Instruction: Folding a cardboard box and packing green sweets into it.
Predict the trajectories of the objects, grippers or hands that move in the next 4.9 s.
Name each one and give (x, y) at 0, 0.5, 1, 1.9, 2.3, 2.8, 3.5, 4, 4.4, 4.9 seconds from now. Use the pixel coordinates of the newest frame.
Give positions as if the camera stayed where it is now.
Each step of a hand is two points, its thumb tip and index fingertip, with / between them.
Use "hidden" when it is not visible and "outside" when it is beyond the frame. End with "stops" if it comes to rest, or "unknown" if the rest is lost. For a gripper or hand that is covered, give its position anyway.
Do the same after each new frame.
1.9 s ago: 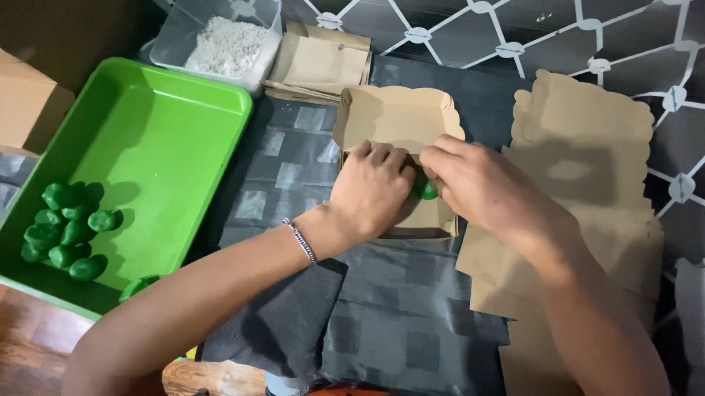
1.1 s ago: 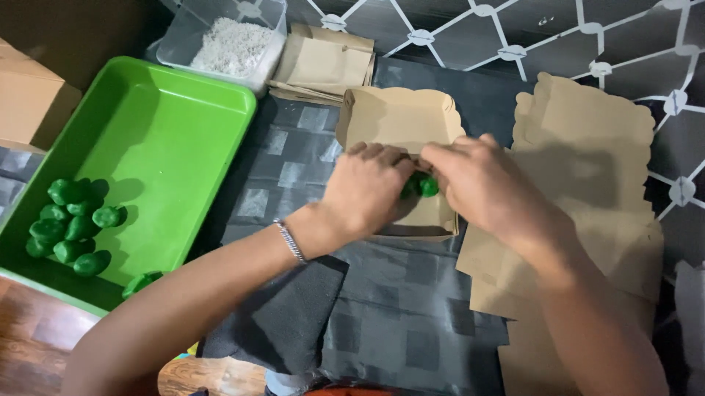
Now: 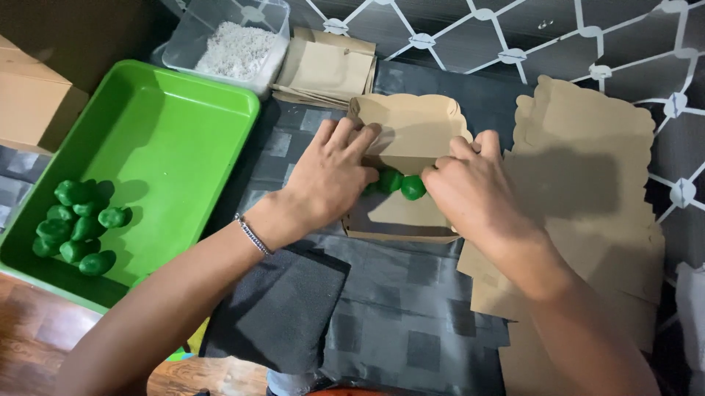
green round sweet: hidden hidden hidden (140, 282) (204, 182) (410, 149) (374, 208) (365, 207) (363, 204) (371, 205)
left hand: (369, 181)/(368, 178) (379, 184)/(378, 181) (368, 189)/(390, 177) (137, 298)/(143, 276) (212, 204)/(198, 171) (407, 164)/(392, 126) (342, 189)/(343, 145) (340, 189)/(340, 142) (340, 190)/(338, 142) (146, 204)/(116, 194)
right hand: (440, 183)/(441, 189) (424, 193)/(438, 186) (429, 184)/(438, 191) (404, 257)/(423, 245) (412, 184)/(420, 176) (412, 172)/(400, 136) (379, 216)/(366, 201) (380, 215)/(392, 212) (374, 213)/(401, 223) (398, 218)/(404, 224)

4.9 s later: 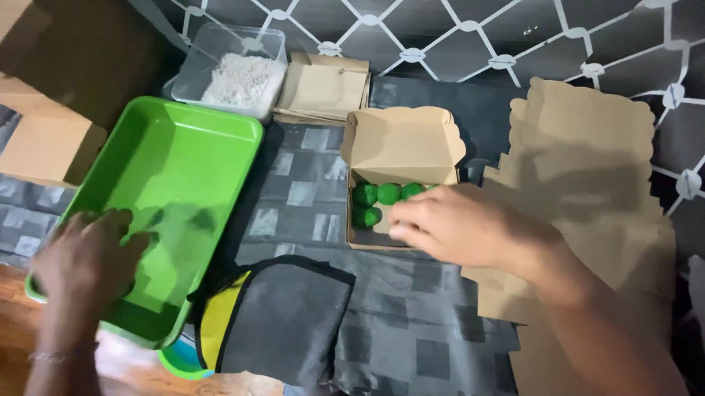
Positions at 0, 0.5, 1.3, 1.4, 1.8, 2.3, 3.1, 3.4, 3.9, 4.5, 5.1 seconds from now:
green round sweet: (126, 242) (123, 241) (366, 195) (384, 193) (404, 198) (395, 217) stops
green round sweet: hidden hidden (121, 233) (121, 233) (121, 233) (121, 233) (121, 233) (121, 233) (147, 217) (172, 202) (419, 192)
left hand: (161, 228)/(134, 221) (151, 243)/(124, 228) (361, 211)/(356, 182) (382, 207)/(376, 181) (380, 196)/(378, 175) (367, 220)/(366, 168) (373, 213)/(367, 153) (240, 202)/(221, 161) (111, 241)/(118, 224) (179, 208)/(177, 206) (407, 203)/(404, 161)
right hand: (396, 228)/(402, 234) (418, 255)/(427, 251) (390, 219)/(367, 182) (392, 212)/(373, 185) (404, 200)/(414, 202) (389, 213)/(404, 212) (402, 212)/(412, 213) (426, 196)/(435, 206) (433, 208)/(439, 213) (436, 201)/(449, 210) (433, 201)/(412, 180)

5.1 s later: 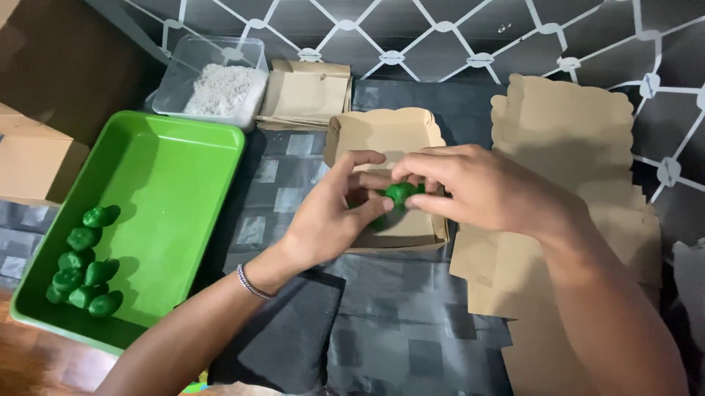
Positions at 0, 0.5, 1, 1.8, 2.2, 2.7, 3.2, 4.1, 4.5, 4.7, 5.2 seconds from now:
green round sweet: (400, 194) (400, 212) (404, 227) (403, 219) stops
green round sweet: (105, 304) (105, 304) (105, 304) (105, 304) (111, 293) (117, 283) (122, 275) (402, 191) (422, 216) stops
left hand: (391, 205)/(387, 163) (392, 222)/(389, 176) (369, 217)/(383, 196) (358, 221)/(382, 196) (167, 202)/(174, 190) (139, 288)/(141, 285) (121, 287)/(110, 280) (379, 188)/(382, 191) (390, 221)/(388, 209) (395, 229)/(394, 213) (398, 224)/(396, 205)
right hand: (416, 201)/(395, 181) (410, 218)/(406, 206) (410, 243)/(419, 226) (415, 213)/(419, 216) (401, 235)/(414, 232) (414, 220)/(426, 226) (413, 219)/(416, 219) (401, 205)/(389, 182) (424, 226)/(422, 215) (428, 230)/(428, 218) (438, 210)/(435, 210)

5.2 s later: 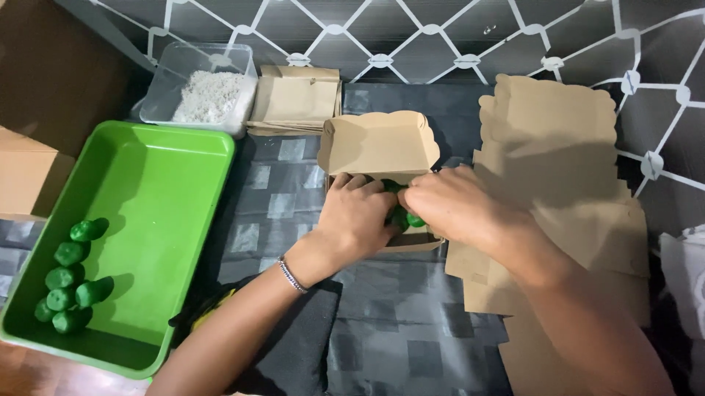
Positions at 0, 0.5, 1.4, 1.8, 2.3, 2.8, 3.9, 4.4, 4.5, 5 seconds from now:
pinch of grated coconut: hidden hidden hidden hidden hidden hidden (205, 102) (225, 80) (258, 92) (353, 231)
left hand: (392, 226)/(390, 208) (397, 217)/(390, 201) (354, 248)/(333, 199) (350, 241)/(337, 182) (342, 237)/(331, 186) (342, 241)/(331, 187) (343, 247)/(332, 182) (345, 248)/(333, 182) (344, 248)/(333, 183) (351, 250)/(339, 178)
right hand: (432, 211)/(429, 212) (422, 210)/(433, 211) (395, 220)/(404, 229) (302, 142)/(301, 147) (225, 98)/(195, 90) (213, 96)/(207, 100) (200, 96)/(196, 100) (228, 82)/(220, 71) (261, 95)/(252, 82) (354, 228)/(349, 239)

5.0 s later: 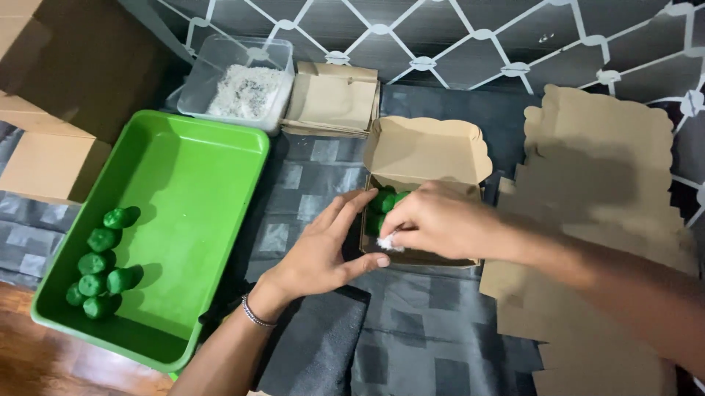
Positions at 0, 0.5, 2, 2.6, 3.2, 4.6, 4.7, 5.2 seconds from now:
pinch of grated coconut: hidden hidden hidden hidden hidden (245, 104) (240, 99) (296, 97)
right hand: (390, 239)/(384, 250) (407, 243)/(406, 262) (413, 242)/(420, 250) (423, 247)/(424, 253) (324, 143)/(328, 150) (249, 97)/(250, 106) (242, 97)/(237, 98) (301, 101)/(296, 98)

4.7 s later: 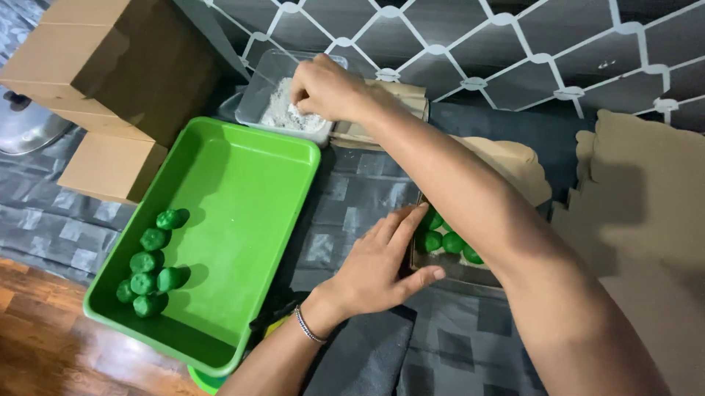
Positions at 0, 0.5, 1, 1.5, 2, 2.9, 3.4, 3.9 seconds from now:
pinch of grated coconut: (296, 111) (366, 113) (463, 271) (485, 273) (492, 275) hidden hidden hidden
right hand: (299, 110)/(294, 110) (373, 118)/(367, 114) (468, 268)/(463, 274) (497, 275)/(505, 286) (512, 276)/(526, 282) (487, 273)/(495, 278) (473, 271)/(484, 272) (481, 276)/(491, 276)

